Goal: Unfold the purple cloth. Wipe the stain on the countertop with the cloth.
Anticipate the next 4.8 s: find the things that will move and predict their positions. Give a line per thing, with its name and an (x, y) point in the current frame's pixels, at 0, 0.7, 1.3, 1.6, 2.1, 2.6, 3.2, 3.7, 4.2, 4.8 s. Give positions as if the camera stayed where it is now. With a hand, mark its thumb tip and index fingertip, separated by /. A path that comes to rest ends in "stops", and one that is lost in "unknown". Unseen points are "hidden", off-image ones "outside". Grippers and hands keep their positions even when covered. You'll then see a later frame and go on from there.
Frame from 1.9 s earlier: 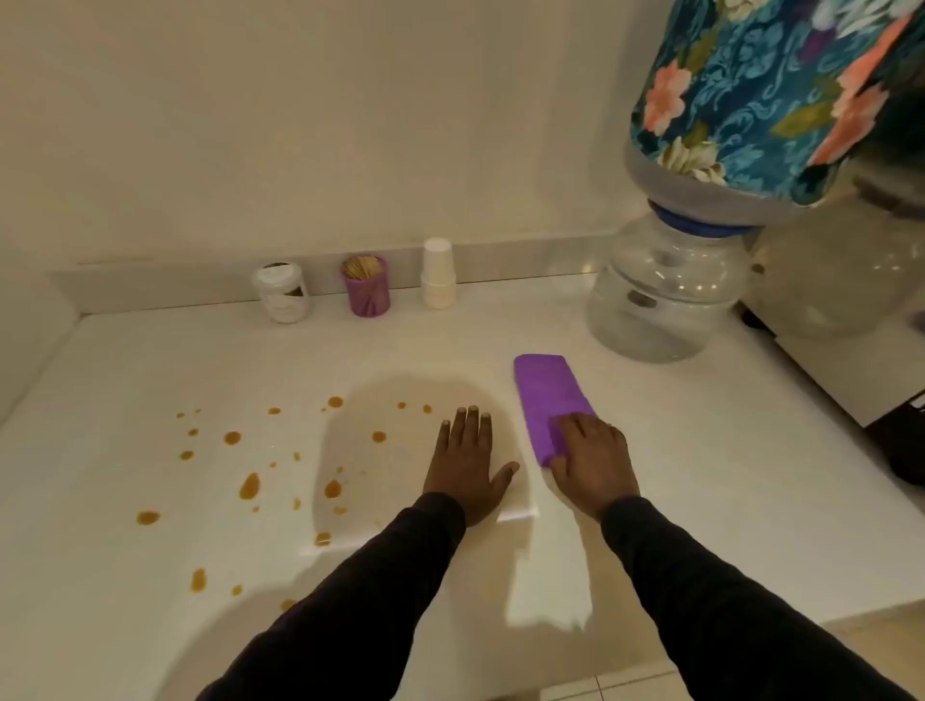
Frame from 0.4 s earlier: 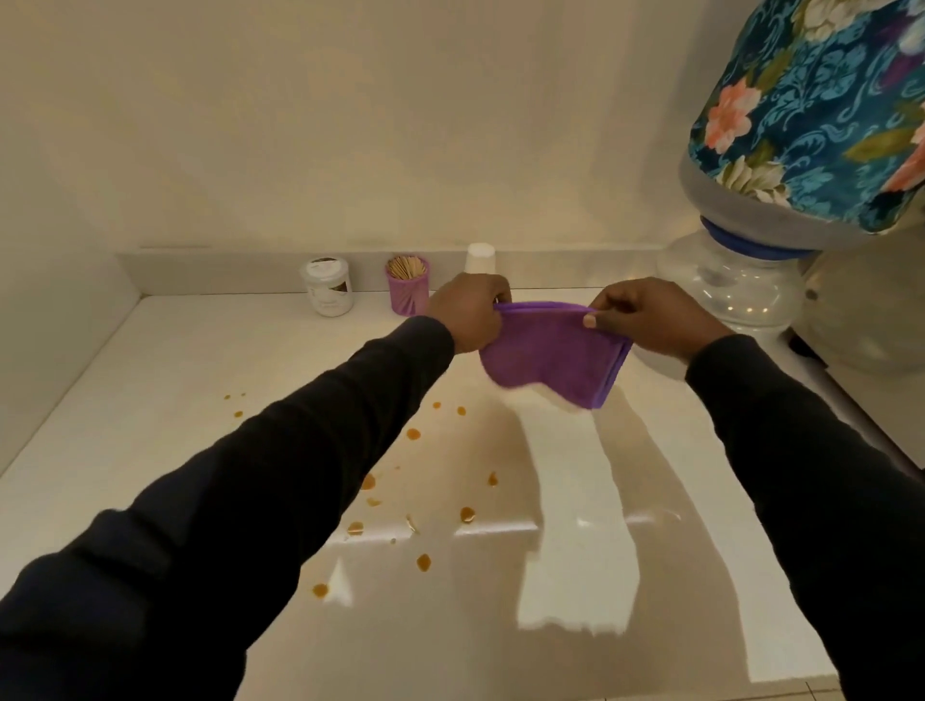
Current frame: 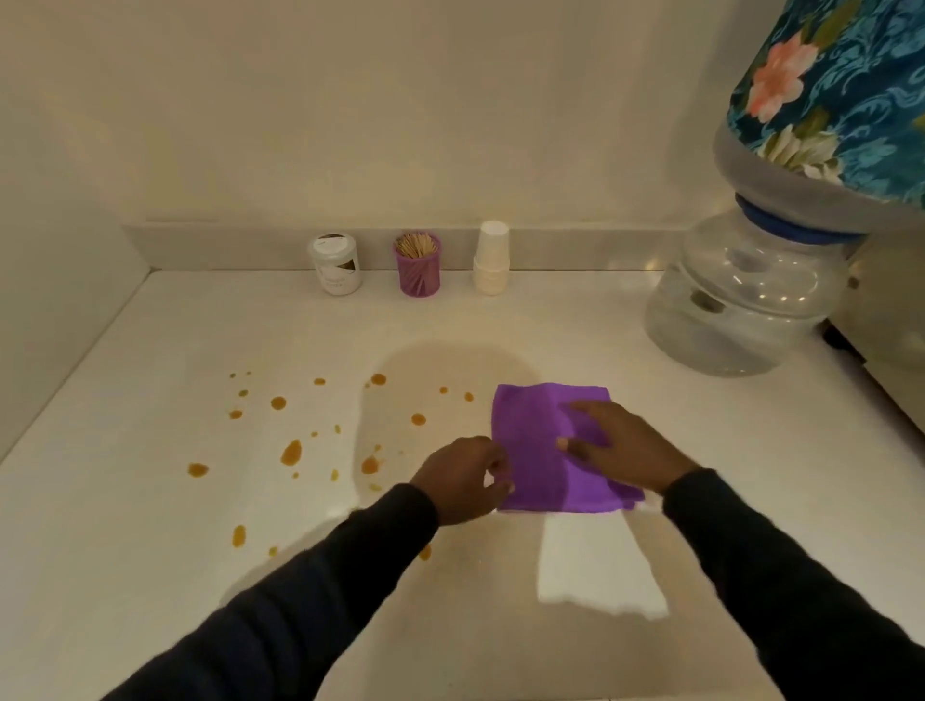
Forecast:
purple cloth: (561, 448) (530, 397) (539, 453) (415, 582) (385, 608) (417, 532) (430, 454) (432, 467) (338, 521) (392, 453)
left hand: (510, 482)/(503, 471) (265, 542)/(248, 533) (198, 556)/(182, 537) (199, 561)/(183, 542) (200, 561)/(185, 543) (197, 559)/(186, 542) (195, 555)/(181, 545) (190, 552)/(174, 538) (179, 544)/(161, 527) (179, 544)/(162, 525)
right hand: (555, 444)/(568, 410) (475, 383)/(490, 359) (487, 435)/(507, 408) (359, 593)/(353, 545) (332, 600)/(343, 542) (368, 517)/(403, 474) (380, 439)/(414, 408) (380, 463)/(398, 425) (284, 535)/(280, 487) (349, 467)/(342, 431)

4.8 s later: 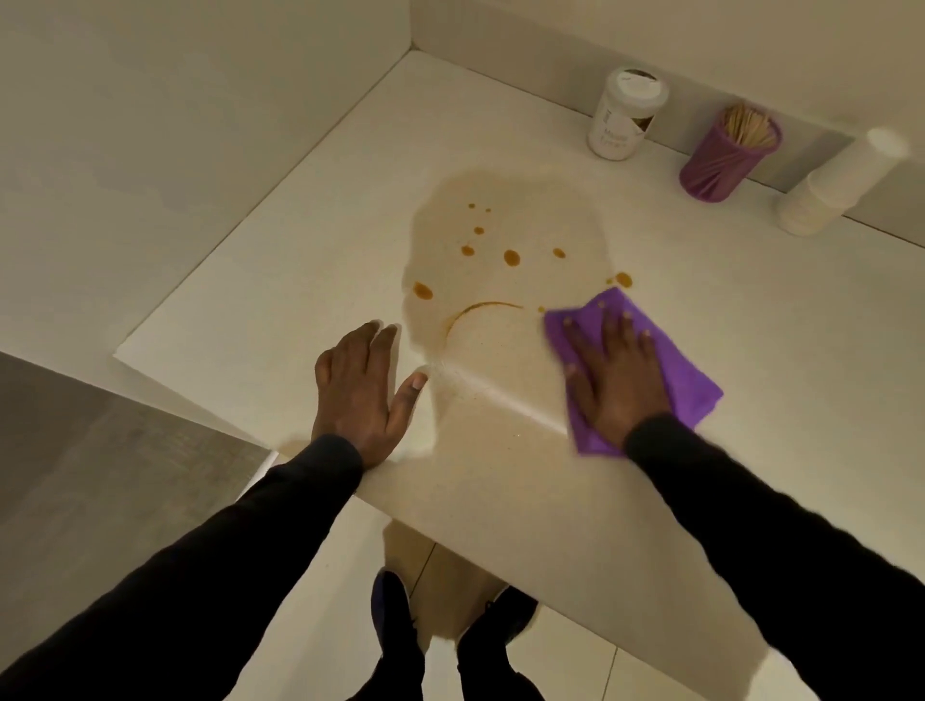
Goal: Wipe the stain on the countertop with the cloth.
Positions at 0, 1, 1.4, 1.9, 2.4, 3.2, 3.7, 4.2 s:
purple cloth: (624, 373) (563, 526) (599, 487) (696, 428) (775, 344) (646, 246) (619, 255) (541, 200)
left hand: (419, 366)/(390, 334) (421, 378)/(393, 349) (423, 379)/(398, 348) (422, 382)/(394, 353) (427, 376)/(399, 348) (432, 371)/(402, 342) (435, 370)/(395, 320) (430, 373)/(391, 316)
right hand: (573, 365)/(573, 322) (510, 520)/(500, 462) (550, 456)/(570, 407) (657, 394)/(687, 364) (730, 314)/(749, 286) (600, 226)/(618, 198) (578, 257)/(565, 223) (494, 191)/(500, 161)

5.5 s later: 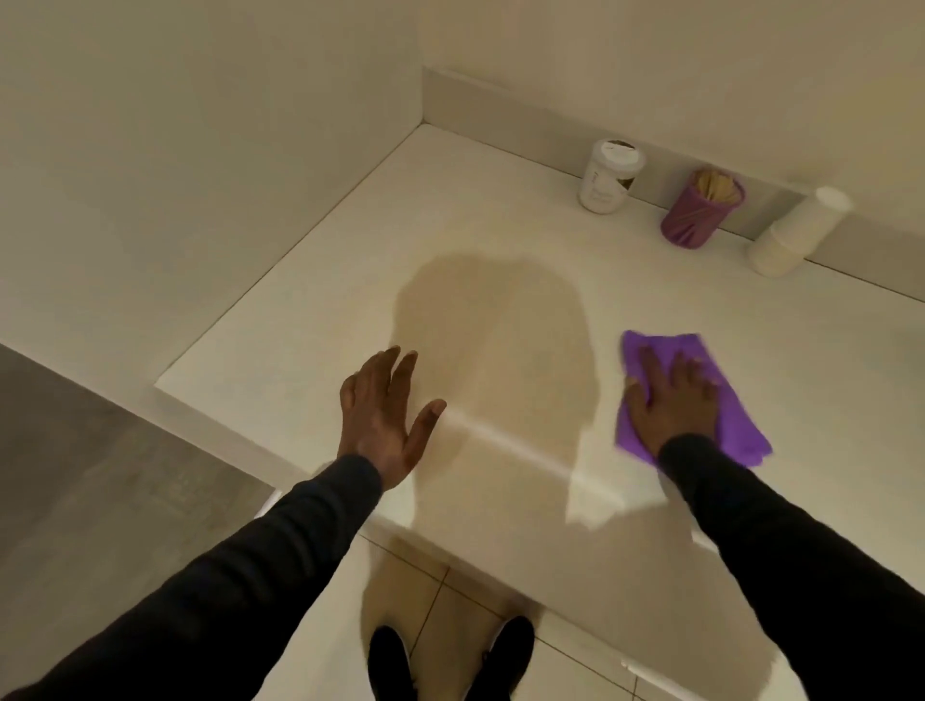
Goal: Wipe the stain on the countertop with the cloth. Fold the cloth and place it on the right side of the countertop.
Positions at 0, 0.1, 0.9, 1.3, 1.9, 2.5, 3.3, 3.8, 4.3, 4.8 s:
purple cloth: (685, 400) (671, 411) (553, 299) (476, 228) (567, 373) (588, 497) (547, 544) (482, 518) (470, 549) (543, 556)
left hand: (437, 397)/(411, 365) (422, 397)/(396, 364) (382, 392)/(355, 363) (381, 389)/(355, 346) (379, 391)/(353, 360) (433, 430)/(407, 391) (461, 455)/(448, 411) (440, 500)/(439, 456) (422, 527)/(415, 519) (472, 469)/(480, 463)
right hand: (634, 383)/(646, 352) (624, 379)/(650, 358) (514, 291)/(528, 266) (439, 226)/(451, 205) (534, 381)/(527, 344) (528, 476)/(533, 428) (482, 474)/(546, 448) (511, 512)/(548, 460) (514, 611)/(522, 565) (600, 548)/(595, 529)

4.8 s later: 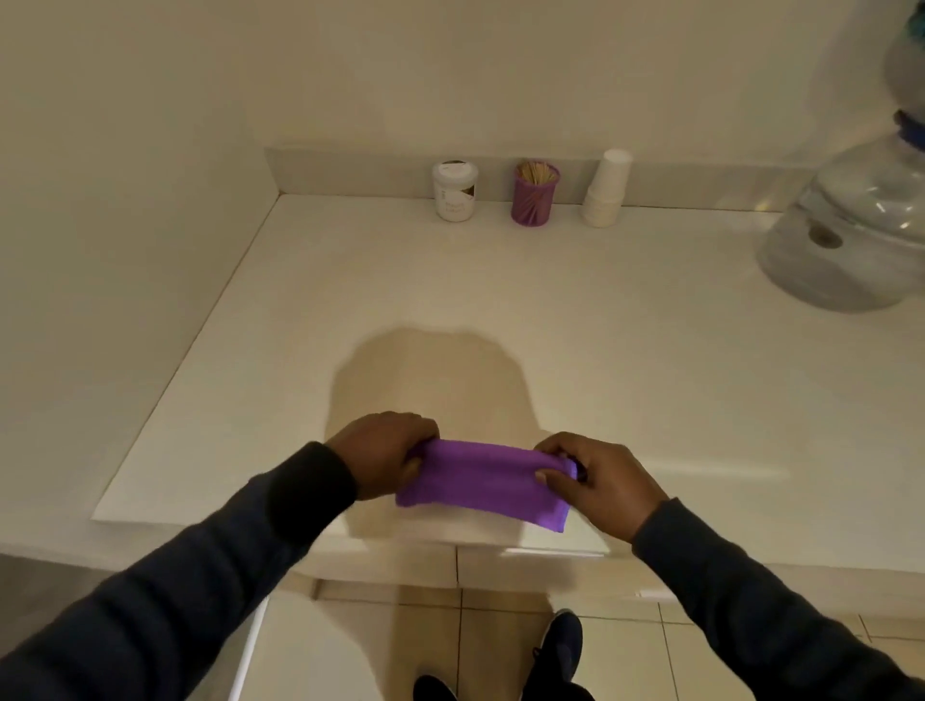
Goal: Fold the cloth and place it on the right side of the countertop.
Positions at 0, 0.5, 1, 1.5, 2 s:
purple cloth: (487, 481) (654, 352) (743, 289) (740, 291) (714, 293)
left hand: (422, 455)/(429, 450) (568, 336)/(570, 326) (681, 280)/(682, 256) (708, 312)/(695, 276) (543, 324)/(516, 291)
right hand: (542, 470)/(534, 458) (690, 374)/(682, 360) (722, 357)/(717, 349) (708, 344)/(708, 327) (569, 326)/(573, 340)

